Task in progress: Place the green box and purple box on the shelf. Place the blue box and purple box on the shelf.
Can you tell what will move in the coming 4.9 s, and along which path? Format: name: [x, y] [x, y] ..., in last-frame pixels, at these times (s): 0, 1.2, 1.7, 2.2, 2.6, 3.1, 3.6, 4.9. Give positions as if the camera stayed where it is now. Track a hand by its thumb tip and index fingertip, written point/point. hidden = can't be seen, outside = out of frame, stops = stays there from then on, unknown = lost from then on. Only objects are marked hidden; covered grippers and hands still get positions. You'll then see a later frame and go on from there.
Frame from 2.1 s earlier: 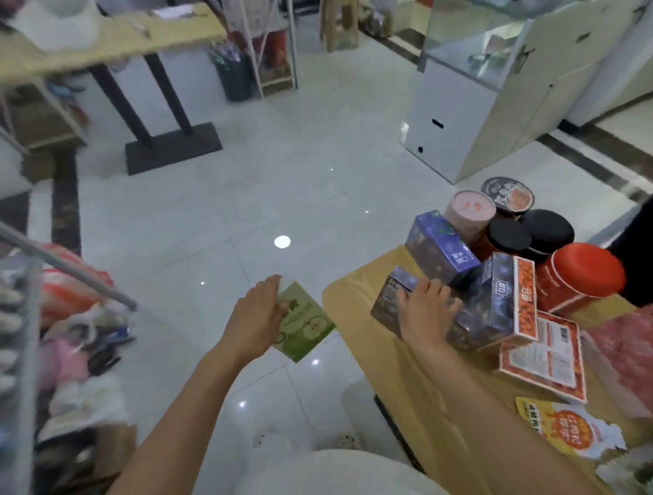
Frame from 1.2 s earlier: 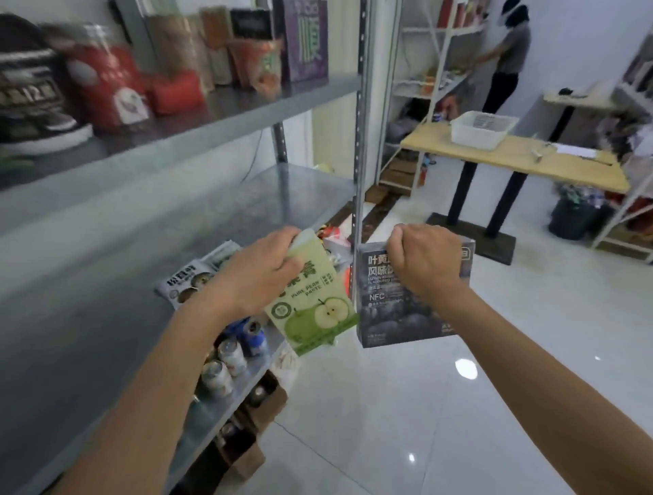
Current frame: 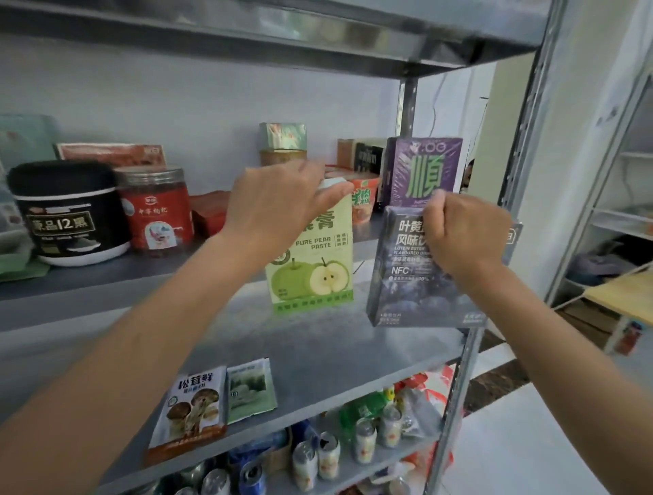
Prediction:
green pear paste box: [310, 250] [372, 191] [371, 191] [372, 192] [368, 186] stops
dark purple blueberry drink box: [437, 269] [435, 182] [431, 182] stops
left hand: [353, 179]/[309, 187] [397, 145]/[371, 149] [398, 142]/[372, 152] [395, 146]/[370, 147] [416, 176]/[412, 144] [482, 359]/[463, 348] [504, 462]/[499, 440] unknown
right hand: [442, 190]/[444, 228] [433, 130]/[433, 153] [431, 145]/[429, 148] [424, 155]/[425, 143] [438, 171]/[440, 145] [481, 348]/[474, 343] [531, 478]/[550, 490] unknown

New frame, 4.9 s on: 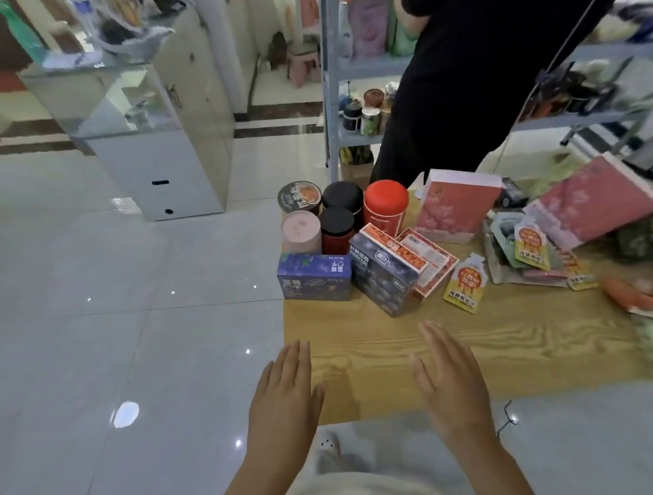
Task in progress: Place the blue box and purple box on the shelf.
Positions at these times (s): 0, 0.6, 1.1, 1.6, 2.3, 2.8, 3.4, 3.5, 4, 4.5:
blue dried blueberry box: [314, 277] [314, 277] [311, 277] [306, 297] [291, 345] [262, 480] hidden hidden hidden hidden
dark purple blueberry drink box: [381, 274] [381, 274] [372, 268] [368, 274] [377, 314] [341, 370] outside outside hidden hidden
left hand: [323, 378]/[303, 363] [339, 298]/[326, 253] [329, 305]/[327, 260] [324, 316]/[319, 286] [333, 347]/[304, 328] [282, 424]/[239, 427] unknown
right hand: [412, 355]/[418, 336] [398, 290]/[403, 261] [386, 303]/[393, 265] [385, 291]/[382, 272] [359, 287]/[383, 304] [297, 342]/[325, 349] unknown

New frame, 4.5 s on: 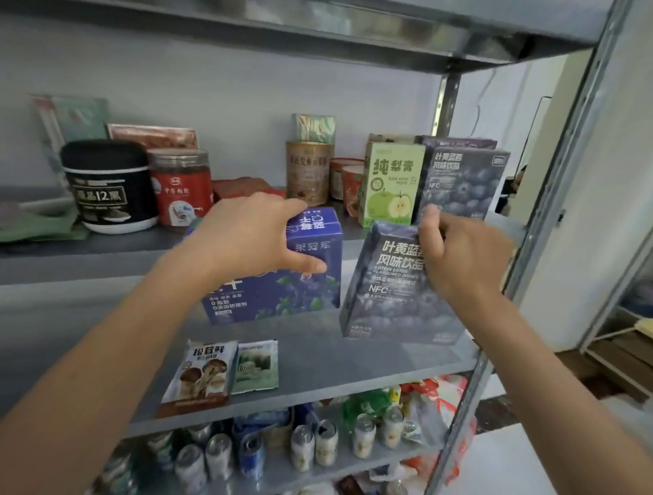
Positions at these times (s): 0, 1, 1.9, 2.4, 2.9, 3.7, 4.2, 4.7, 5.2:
blue dried blueberry box: [270, 267] [258, 205] [312, 193] [309, 192] [309, 192] hidden hidden hidden hidden
dark purple blueberry drink box: [408, 287] [370, 235] [394, 272] [386, 291] [261, 343] outside outside outside outside
left hand: [332, 265]/[309, 204] [288, 198]/[279, 159] [318, 199]/[312, 155] [303, 215]/[293, 173] [143, 259]/[130, 241] outside outside outside outside
right hand: [433, 205]/[442, 252] [393, 172]/[394, 206] [391, 223]/[396, 250] [380, 246]/[386, 268] [259, 294]/[273, 318] outside outside outside outside

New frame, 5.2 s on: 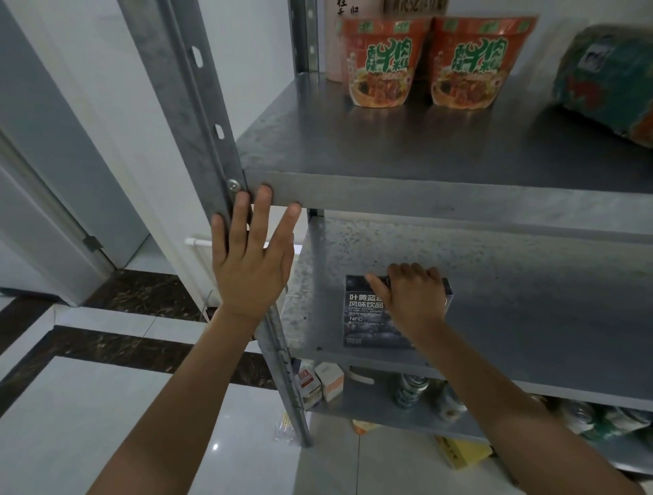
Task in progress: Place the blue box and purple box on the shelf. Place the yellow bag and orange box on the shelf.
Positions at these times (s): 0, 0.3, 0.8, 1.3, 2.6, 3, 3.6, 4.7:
dark purple blueberry drink box: [393, 312] [392, 311] [358, 297] [353, 295] hidden hidden hidden hidden
right hand: [368, 266]/[397, 291] [378, 305]/[386, 265] [348, 302]/[362, 270] [370, 293]/[379, 247] unknown

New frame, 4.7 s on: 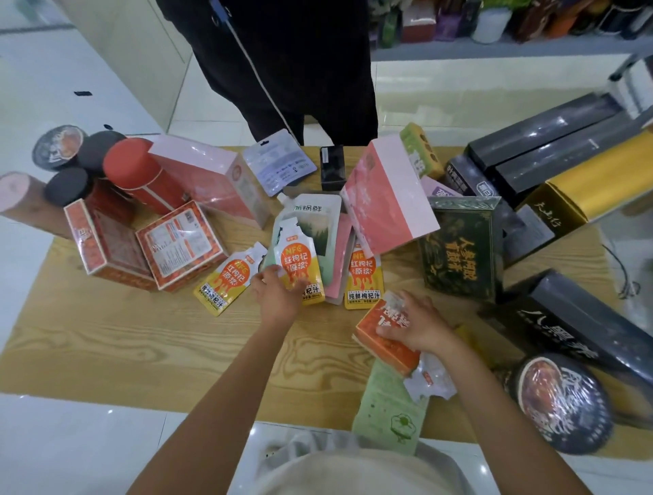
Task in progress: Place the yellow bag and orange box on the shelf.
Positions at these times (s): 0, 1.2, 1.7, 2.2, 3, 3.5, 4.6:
yellow goji juice pouch: [297, 262] [141, 400] outside hidden hidden hidden outside
small orange porridge box: [390, 335] [237, 349] outside outside hidden hidden hidden
left hand: [305, 278]/[278, 269] [150, 428]/[142, 411] outside outside unknown
right hand: [371, 328]/[396, 287] [251, 349]/[260, 318] outside outside unknown

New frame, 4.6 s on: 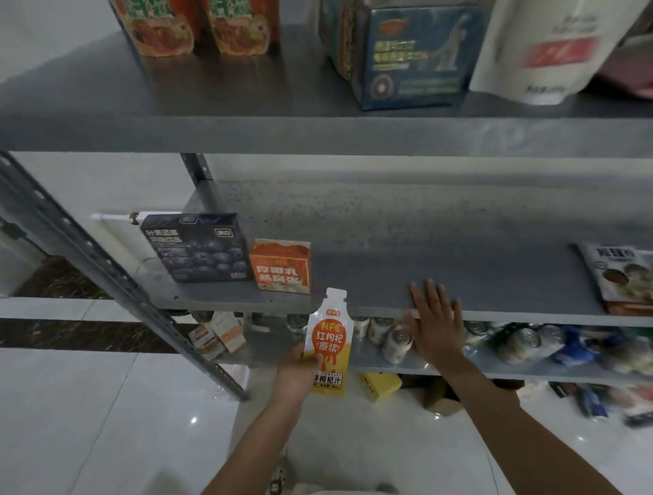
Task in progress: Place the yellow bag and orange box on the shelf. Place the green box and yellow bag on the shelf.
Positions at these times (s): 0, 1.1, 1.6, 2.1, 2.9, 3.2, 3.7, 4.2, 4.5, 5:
yellow goji juice pouch: [329, 343] [415, 263] hidden hidden hidden hidden hidden hidden hidden hidden
left hand: [318, 356]/[326, 348] [409, 300]/[396, 271] outside unknown
right hand: [407, 306]/[414, 288] [469, 379]/[495, 344] outside unknown

